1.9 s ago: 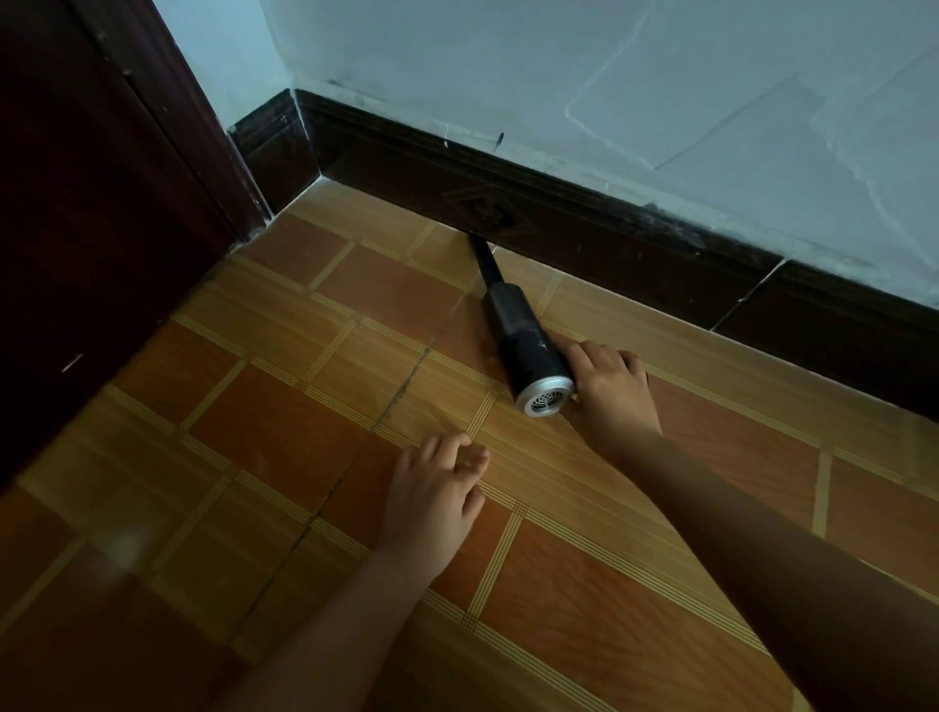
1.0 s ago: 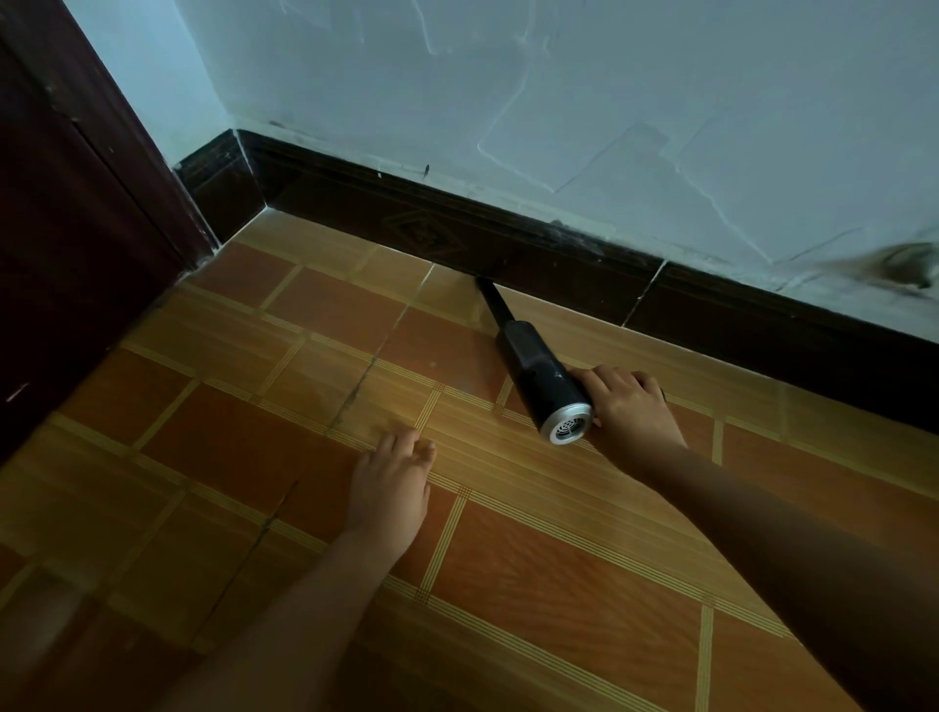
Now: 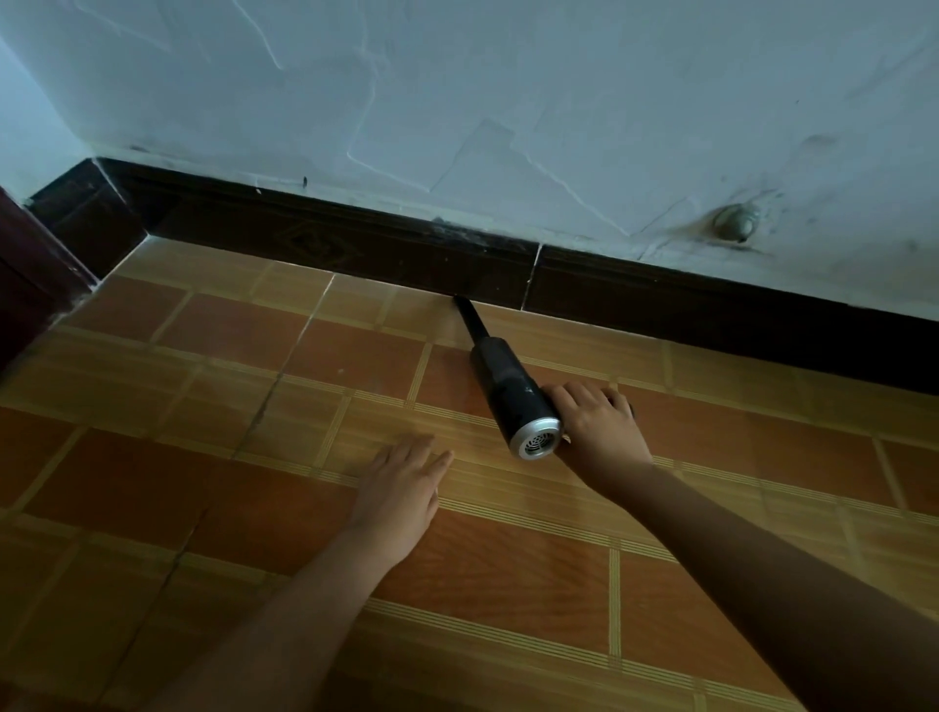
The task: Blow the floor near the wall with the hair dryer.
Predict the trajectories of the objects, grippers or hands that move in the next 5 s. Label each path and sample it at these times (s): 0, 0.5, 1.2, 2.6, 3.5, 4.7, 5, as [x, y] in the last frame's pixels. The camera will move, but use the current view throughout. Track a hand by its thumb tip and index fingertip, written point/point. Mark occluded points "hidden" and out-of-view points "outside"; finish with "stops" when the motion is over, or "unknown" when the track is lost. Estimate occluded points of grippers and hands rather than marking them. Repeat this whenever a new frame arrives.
black handheld blower with narrow nozzle: [512, 396] [564, 415] [523, 400] [590, 426] [563, 409] [736, 418] [755, 417]
left hand: [438, 488]/[453, 447] [449, 508]/[467, 470] [464, 481]/[480, 445] [462, 482]/[480, 446] [487, 471]/[500, 433] [654, 460]/[658, 421] [706, 453]/[708, 422]
right hand: [543, 430]/[538, 380] [598, 461]/[595, 410] [557, 436]/[553, 391] [621, 469]/[620, 418] [597, 450]/[591, 397] [776, 455]/[756, 398] [794, 456]/[773, 399]

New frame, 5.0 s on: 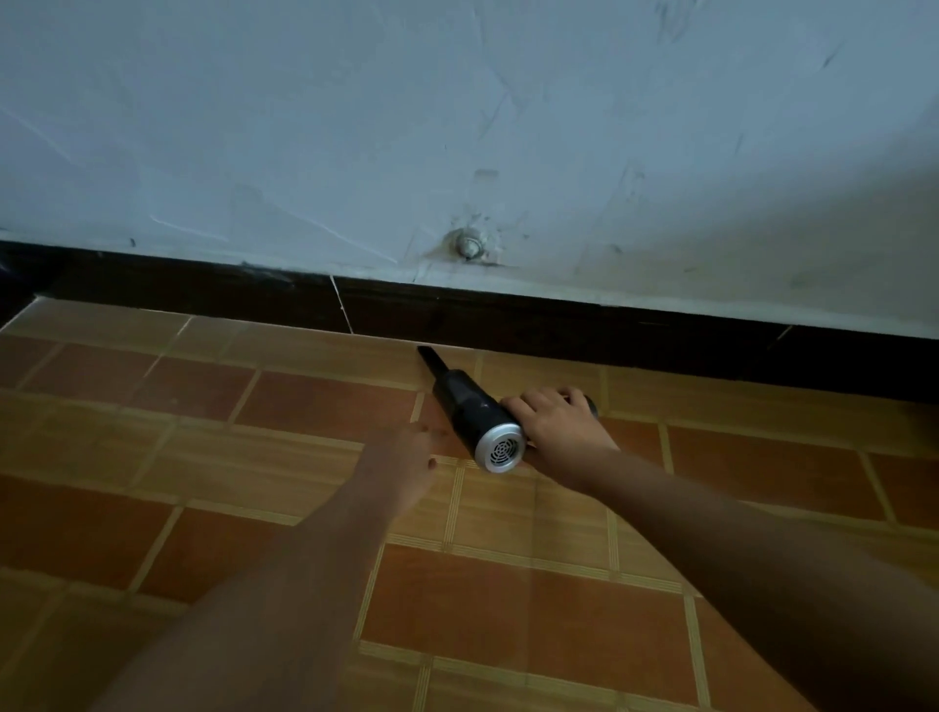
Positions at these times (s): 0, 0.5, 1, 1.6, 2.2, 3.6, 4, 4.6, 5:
black handheld blower with narrow nozzle: [475, 413] [491, 419] [474, 431] [478, 428] [534, 436] [490, 425] [521, 432] [560, 439] [540, 435]
left hand: [438, 447]/[454, 421] [472, 469]/[485, 442] [437, 579]/[451, 540] [451, 534]/[467, 504] [451, 532]/[466, 498] [443, 542]/[464, 499] [450, 540]/[464, 494] [450, 549]/[460, 494] [444, 553]/[456, 493]
right hand: [506, 444]/[495, 395] [522, 448]/[511, 399] [506, 460]/[494, 411] [512, 458]/[501, 415] [568, 479]/[563, 435] [520, 461]/[517, 419] [550, 466]/[547, 420] [592, 474]/[588, 426] [569, 468]/[566, 421]

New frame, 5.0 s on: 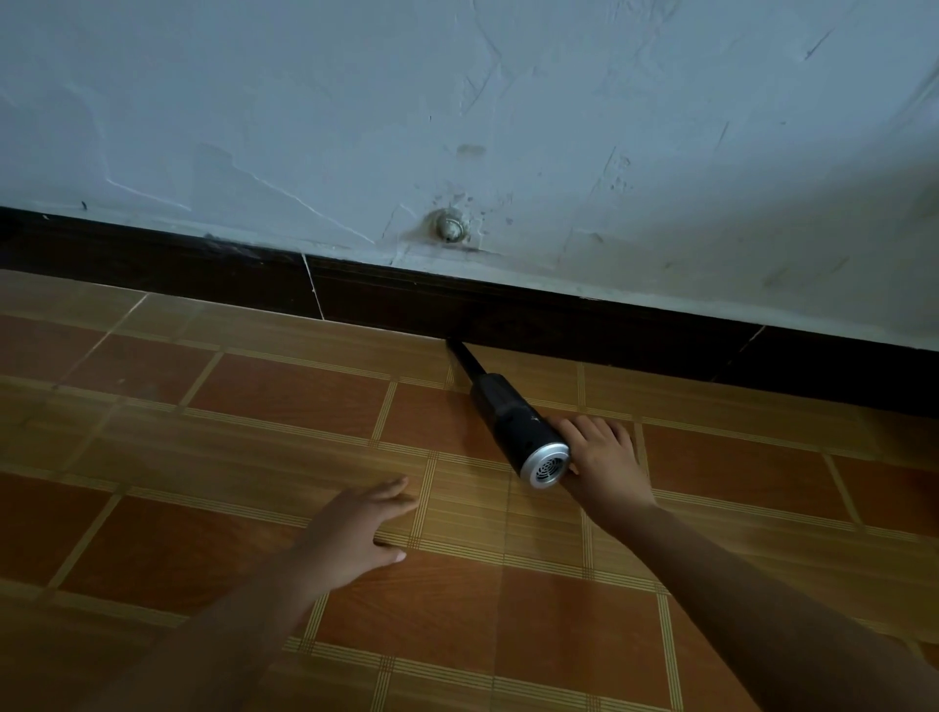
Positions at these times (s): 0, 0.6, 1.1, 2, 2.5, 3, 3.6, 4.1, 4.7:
black handheld blower with narrow nozzle: [516, 426] [476, 417] [535, 432] [655, 461] [692, 478] [694, 478] [633, 452] [643, 454] [750, 489]
left hand: [411, 548]/[426, 486] [411, 546]/[428, 485] [423, 544]/[430, 481] [589, 559]/[592, 502] [589, 566]/[595, 517] [589, 565]/[600, 517] [584, 566]/[596, 518] [591, 546]/[594, 498] [599, 560]/[604, 509]
right hand: [545, 460]/[544, 412] [503, 451]/[502, 407] [566, 466]/[562, 418] [686, 504]/[686, 457] [721, 526]/[724, 477] [726, 530]/[731, 482] [667, 493]/[664, 446] [676, 496]/[677, 445] [786, 540]/[791, 488]

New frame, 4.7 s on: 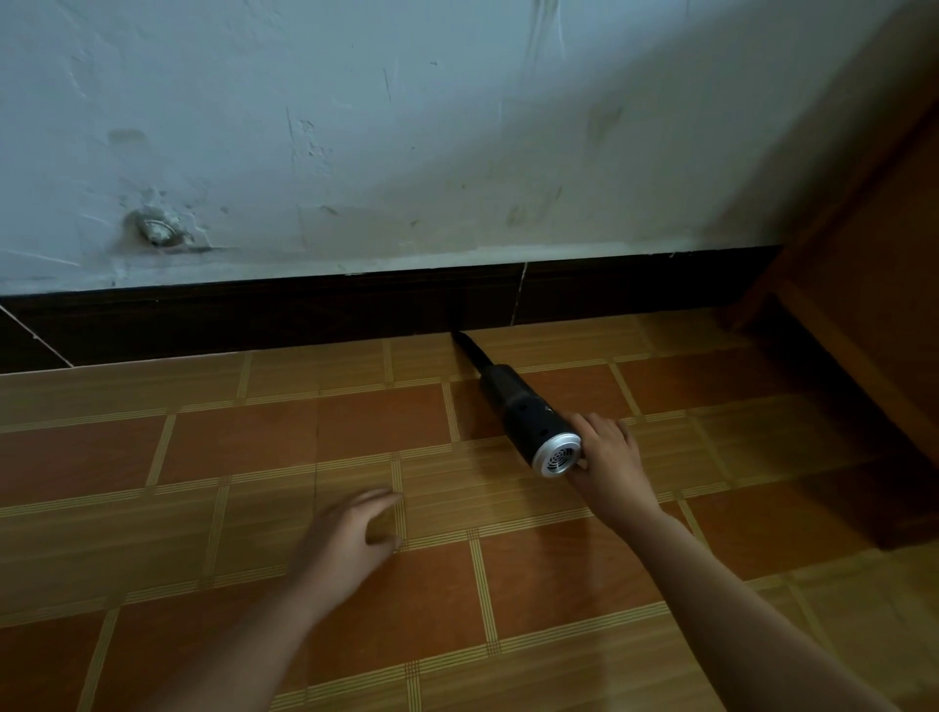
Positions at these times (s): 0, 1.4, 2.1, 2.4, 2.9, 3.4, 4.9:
black handheld blower with narrow nozzle: [527, 417] [463, 420] [553, 417] [589, 418] [624, 413] [653, 398] [620, 413]
left hand: [404, 530]/[406, 478] [400, 530]/[401, 484] [472, 526]/[478, 476] [472, 523]/[477, 470] [475, 514]/[476, 468] [475, 502]/[476, 462] [476, 499]/[479, 457]
right hand: [560, 453]/[558, 405] [499, 452]/[490, 404] [588, 456]/[586, 408] [624, 462]/[624, 412] [650, 461]/[657, 414] [673, 451]/[685, 411] [645, 471]/[655, 426]

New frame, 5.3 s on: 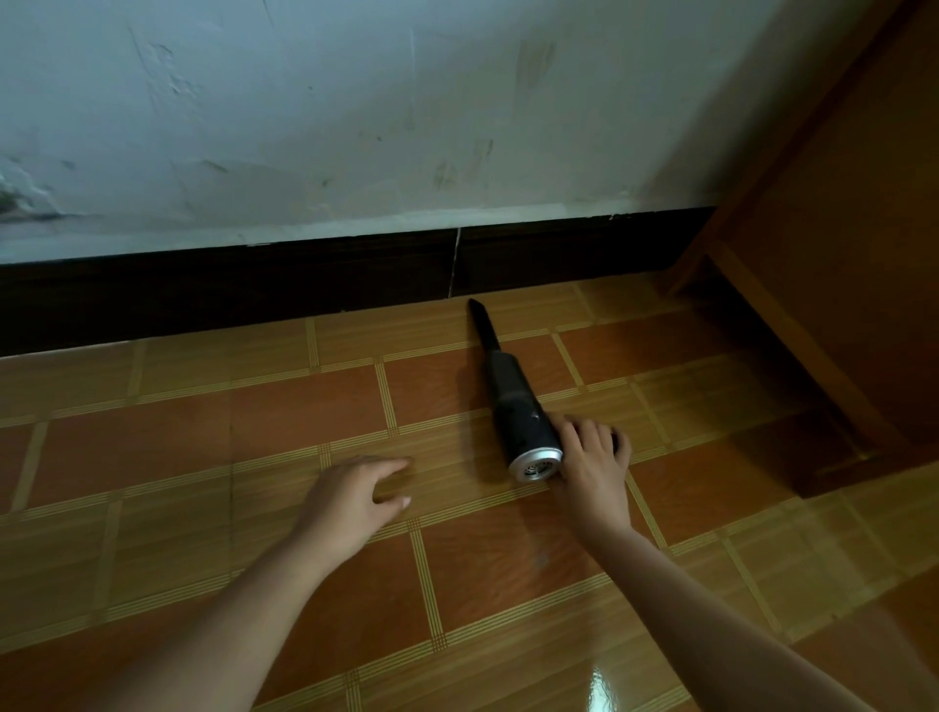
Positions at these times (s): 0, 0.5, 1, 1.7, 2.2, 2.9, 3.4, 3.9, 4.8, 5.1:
black handheld blower with narrow nozzle: [518, 415] [468, 417] [405, 399] [260, 363] [275, 357] [402, 357] [476, 356] [542, 354] [666, 351] [648, 352]
left hand: [413, 493]/[412, 447] [379, 502]/[385, 455] [297, 510]/[306, 461] [162, 561]/[173, 499] [164, 552]/[175, 498] [201, 539]/[200, 487] [272, 510]/[270, 472] [326, 505]/[332, 462] [349, 495]/[355, 454] [348, 494]/[354, 452]
right hand: [551, 469]/[553, 420] [508, 470]/[504, 413] [415, 454]/[423, 416] [255, 397]/[271, 395] [265, 382]/[282, 383] [399, 376]/[400, 387] [470, 373]/[470, 383] [536, 371]/[534, 385] [657, 352]/[647, 375] [638, 356]/[629, 373]

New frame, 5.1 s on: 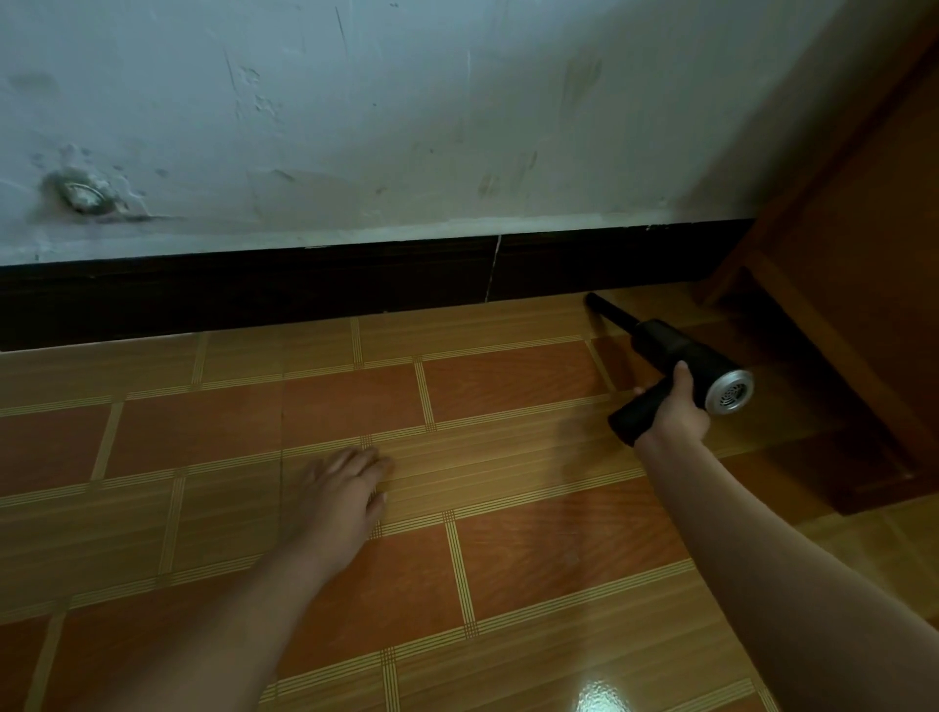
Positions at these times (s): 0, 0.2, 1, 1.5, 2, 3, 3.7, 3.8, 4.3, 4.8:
black handheld blower with narrow nozzle: [684, 360] [665, 364] [578, 363] [531, 358] [509, 364] [388, 351] [426, 348] [435, 350] [456, 332] [471, 320]
left hand: [388, 483]/[394, 445] [387, 484]/[394, 445] [384, 481]/[389, 444] [355, 481]/[362, 446] [315, 487]/[326, 447] [278, 501]/[285, 454] [284, 498]/[290, 455] [286, 496]/[292, 454] [295, 482]/[302, 442] [305, 469]/[314, 429]
right hand: [674, 362]/[664, 379] [654, 368]/[643, 385] [573, 376]/[563, 389] [528, 374]/[523, 387] [504, 376]/[499, 389] [384, 363]/[383, 377] [421, 364]/[419, 380] [428, 365]/[426, 383] [456, 355]/[438, 373] [485, 337]/[448, 372]

